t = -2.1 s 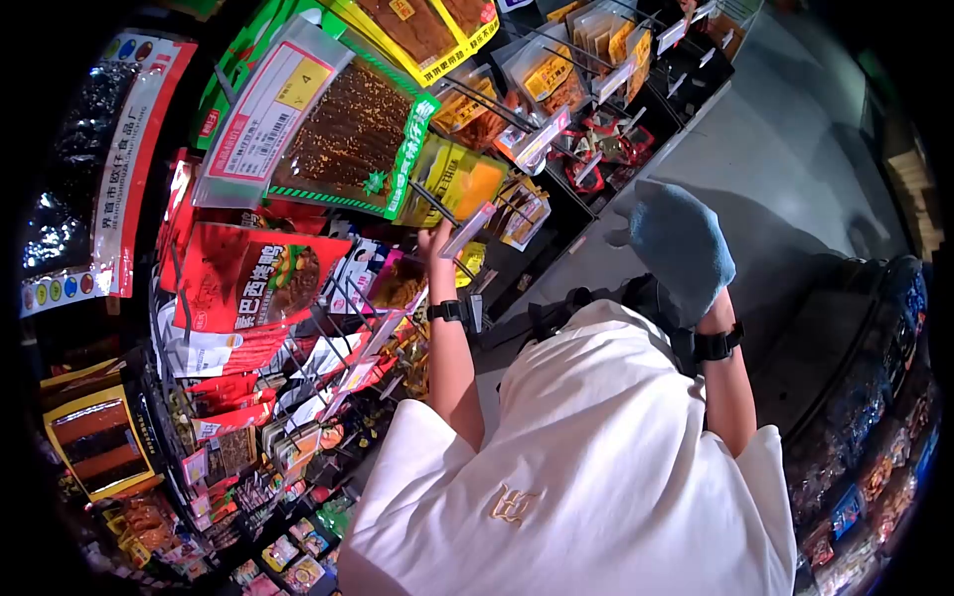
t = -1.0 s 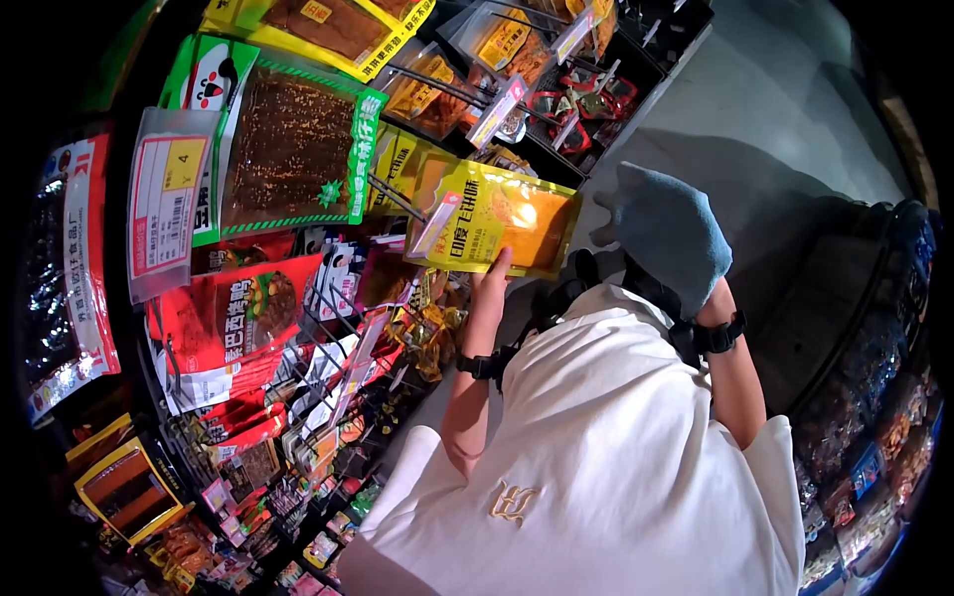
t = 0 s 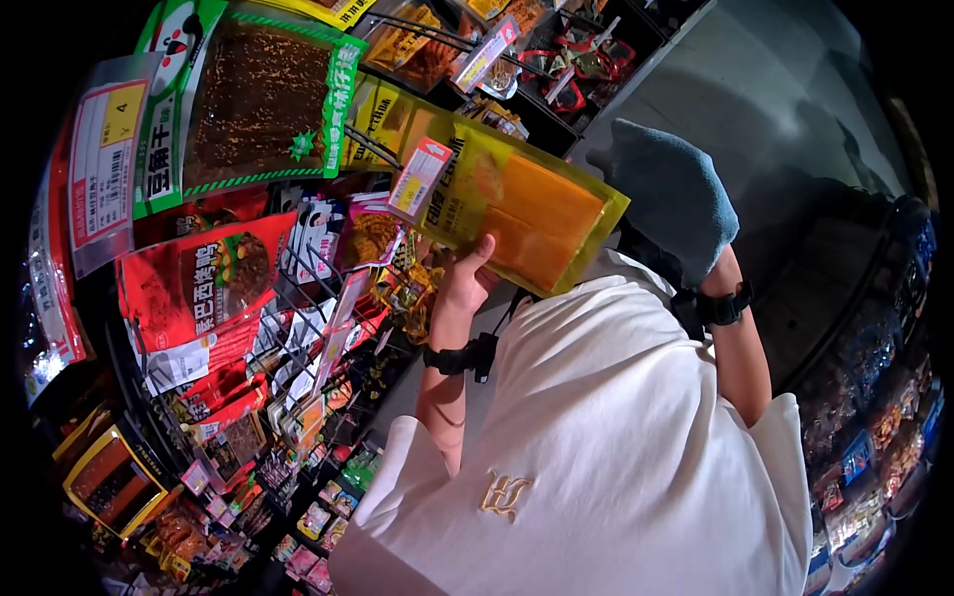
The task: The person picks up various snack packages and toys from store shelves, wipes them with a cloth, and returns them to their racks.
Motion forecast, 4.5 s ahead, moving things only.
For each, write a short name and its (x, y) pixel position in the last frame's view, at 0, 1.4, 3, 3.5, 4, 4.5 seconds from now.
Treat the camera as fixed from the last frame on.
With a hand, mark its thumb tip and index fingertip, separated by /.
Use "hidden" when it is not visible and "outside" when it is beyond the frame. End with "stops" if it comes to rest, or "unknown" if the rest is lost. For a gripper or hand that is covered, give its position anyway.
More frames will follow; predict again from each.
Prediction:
light blue cleaning cloth: (675, 197) (649, 184) (670, 176) (701, 160) (761, 122) (672, 199)
yellow flatbread snack packet: (514, 201) (561, 135) (570, 103) (583, 90) (693, 135) (587, 132)
left hand: (488, 236)/(488, 210) (591, 191)/(597, 164) (635, 187)/(538, 76) (618, 155)/(525, 79) (725, 199)/(695, 166) (669, 234)/(648, 202)
right hand: (654, 190)/(655, 161) (606, 218)/(603, 181) (584, 156)/(566, 102) (670, 111)/(648, 88) (759, 95)/(731, 72) (673, 268)/(634, 235)

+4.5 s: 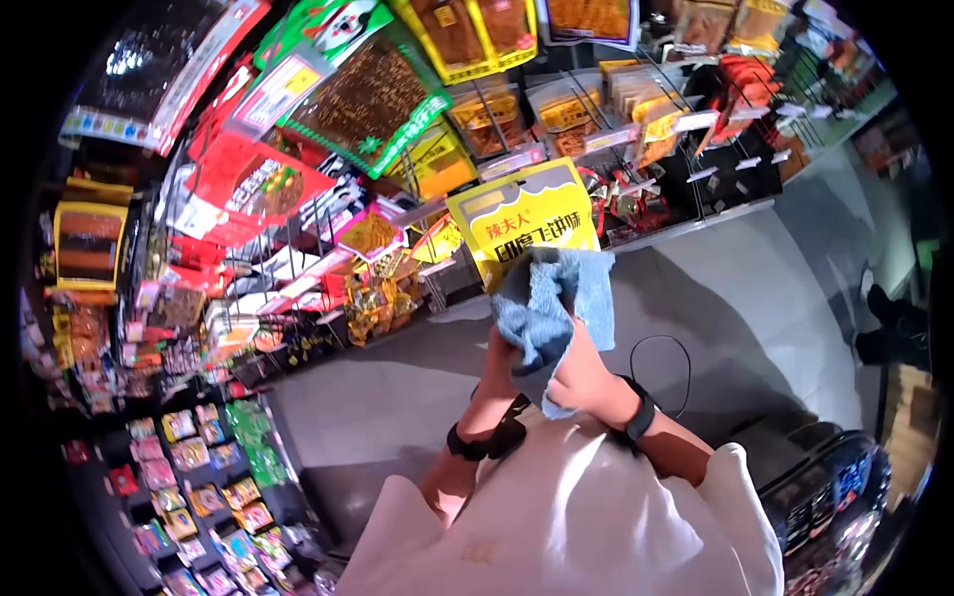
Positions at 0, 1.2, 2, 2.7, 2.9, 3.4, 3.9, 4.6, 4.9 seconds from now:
light blue cleaning cloth: (552, 310) (553, 285) (555, 291) (562, 287) (571, 288) (571, 290) (572, 284) (612, 296) (647, 326)
yellow flatbread snack packet: (529, 246) (447, 248) (438, 227) (436, 223) (443, 223) (438, 220) (439, 213) (445, 167) (445, 167)
left hand: (544, 335)/(544, 309) (445, 279)/(444, 270) (440, 257)/(439, 251) (438, 245)/(436, 237) (442, 245)/(438, 236) (442, 245)/(436, 232) (436, 233)/(432, 223) (502, 228)/(489, 219) (557, 160)/(545, 151)
right hand: (529, 354)/(512, 317) (546, 277)/(535, 274) (550, 291)/(539, 288) (557, 286)/(546, 292) (564, 287)/(553, 296) (562, 289)/(554, 296) (559, 287)/(553, 296) (600, 293)/(593, 287) (634, 320)/(632, 310)

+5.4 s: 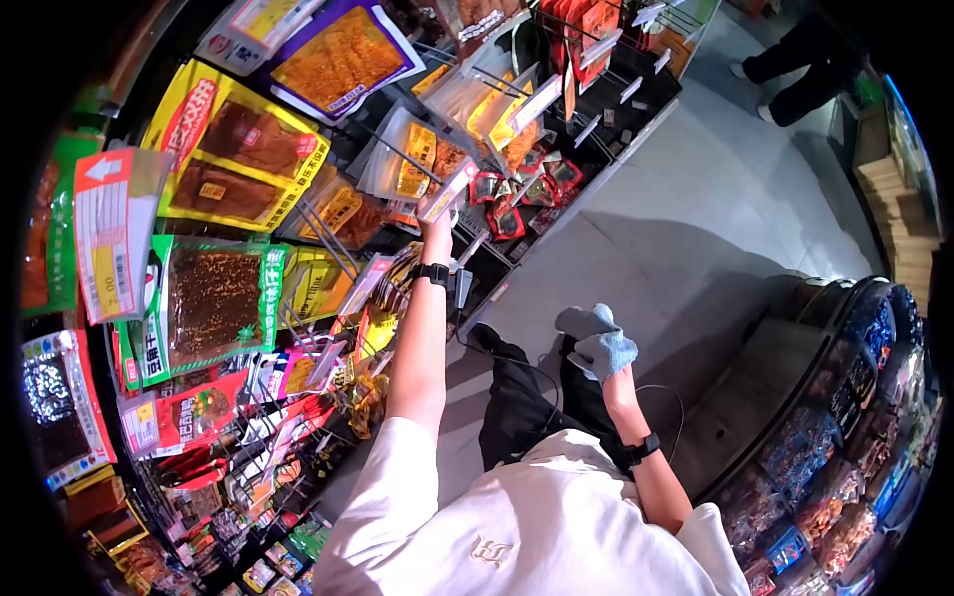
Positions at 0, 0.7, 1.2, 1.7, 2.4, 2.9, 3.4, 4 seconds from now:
light blue cleaning cloth: (604, 346) (635, 349) (692, 347) (685, 385) (543, 449) (540, 451) (643, 456) (562, 407)
clear spicy strip packet with yellow label: (413, 161) (496, 227) (547, 326) (537, 392) (497, 412) (486, 404) (541, 433) (501, 398)
left hand: (442, 186)/(442, 187) (519, 258)/(521, 254) (547, 366)/(547, 344) (531, 427)/(530, 400) (511, 445)/(509, 417) (499, 440)/(497, 416) (511, 452)/(522, 423) (483, 391)/(497, 379)
right hand: (605, 338)/(589, 332) (645, 334)/(625, 319) (681, 351)/(676, 316) (652, 404)/(650, 373) (527, 492)/(511, 463) (530, 493)/(514, 463) (633, 448)/(577, 415) (531, 442)/(519, 384)

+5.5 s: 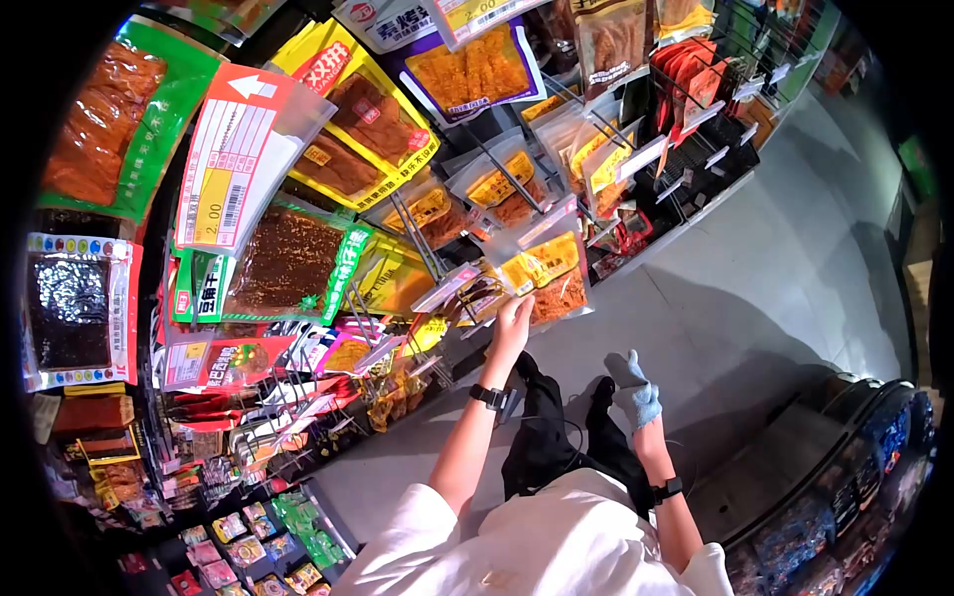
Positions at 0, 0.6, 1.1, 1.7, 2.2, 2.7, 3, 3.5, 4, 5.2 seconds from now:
light blue cleaning cloth: (642, 395) (634, 389) (650, 386) (713, 394) (771, 367) (790, 250) (787, 211) (810, 198) (780, 187) (762, 192)
clear spicy strip packet with yellow label: (540, 265) (546, 248) (553, 240) (517, 186) stops
clear spicy strip packet with yellow label: (604, 168) (604, 168) (604, 168) (604, 168) (603, 164) (606, 165) (616, 176) (689, 160) (726, 177) (792, 304)
left hand: (532, 296)/(534, 296) (537, 274)/(539, 275) (539, 264)/(542, 266) (568, 258)/(546, 256) (615, 211)/(595, 202) (626, 200)/(616, 204) (641, 203)/(633, 210) (707, 204)/(704, 210) (741, 225)/(737, 217) (792, 313)/(783, 305)
right hand: (630, 390)/(626, 364) (635, 380)/(628, 359) (651, 375)/(643, 354) (727, 381)/(716, 354) (788, 360)/(777, 334) (792, 242)/(782, 226) (790, 211)/(775, 196) (810, 198)/(796, 194) (786, 179)/(764, 173) (765, 217)/(751, 210)

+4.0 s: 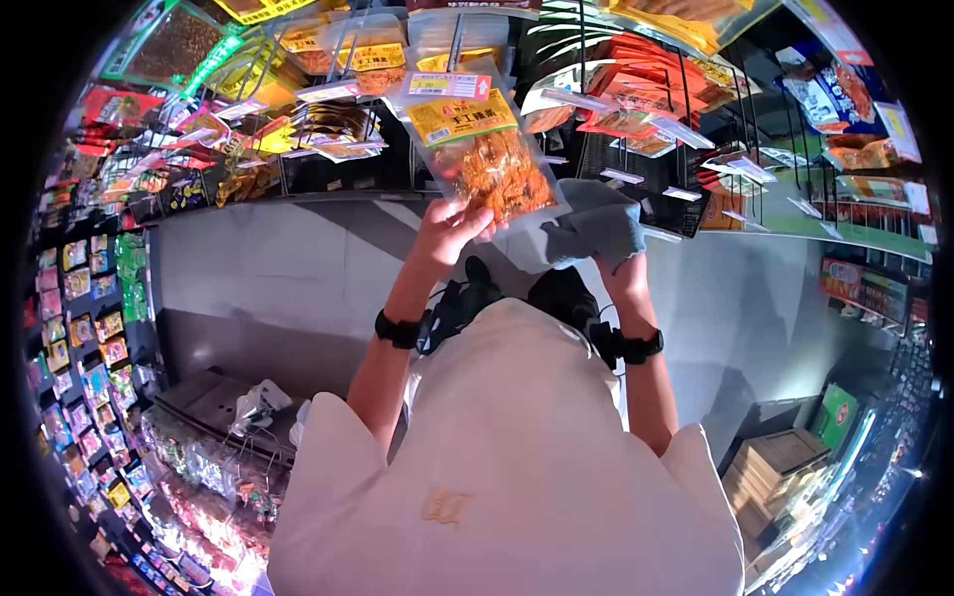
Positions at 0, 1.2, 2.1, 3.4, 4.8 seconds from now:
light blue cleaning cloth: (601, 226) (457, 171) (400, 298) (485, 145) (496, 221)
clear spicy strip packet with yellow label: (473, 142) (275, 264) (168, 264) (281, 244) (351, 175)
left hand: (484, 207)/(495, 200) (356, 300)/(367, 287) (315, 325)/(315, 308) (369, 320)/(381, 252) (399, 262)/(416, 239)
right hand: (615, 225)/(599, 201) (446, 199)/(426, 177) (388, 347)/(368, 331) (490, 199)/(475, 159) (465, 285)/(445, 244)

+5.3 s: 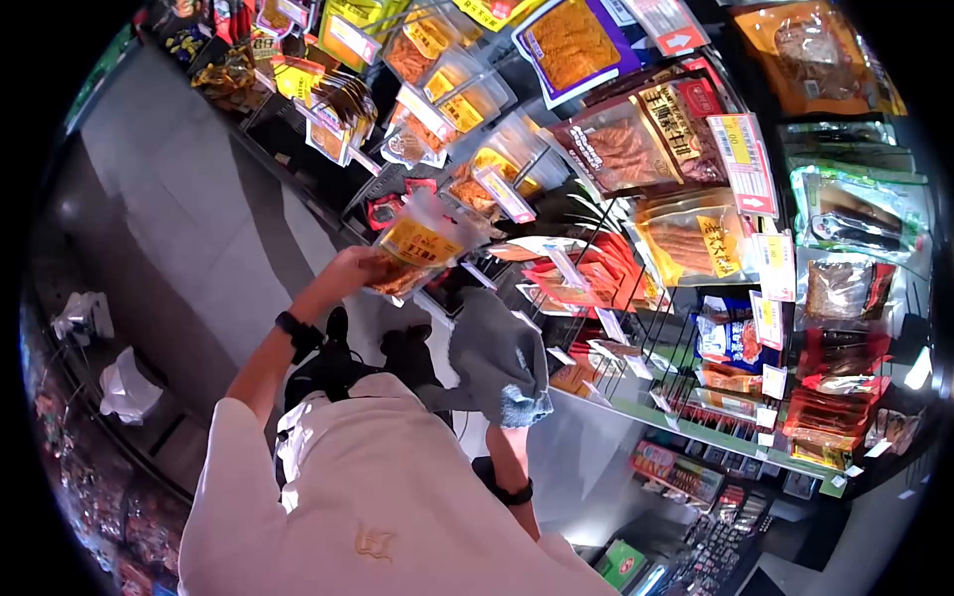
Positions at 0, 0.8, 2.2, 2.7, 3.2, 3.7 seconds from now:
clear spicy strip packet with yellow label: (422, 244) (471, 214) (475, 178) (462, 131) (462, 131) hidden
left hand: (383, 263)/(389, 258) (440, 238)/(442, 231) (448, 204)/(446, 189) (276, 259)/(266, 183) (102, 181)/(95, 163) unknown

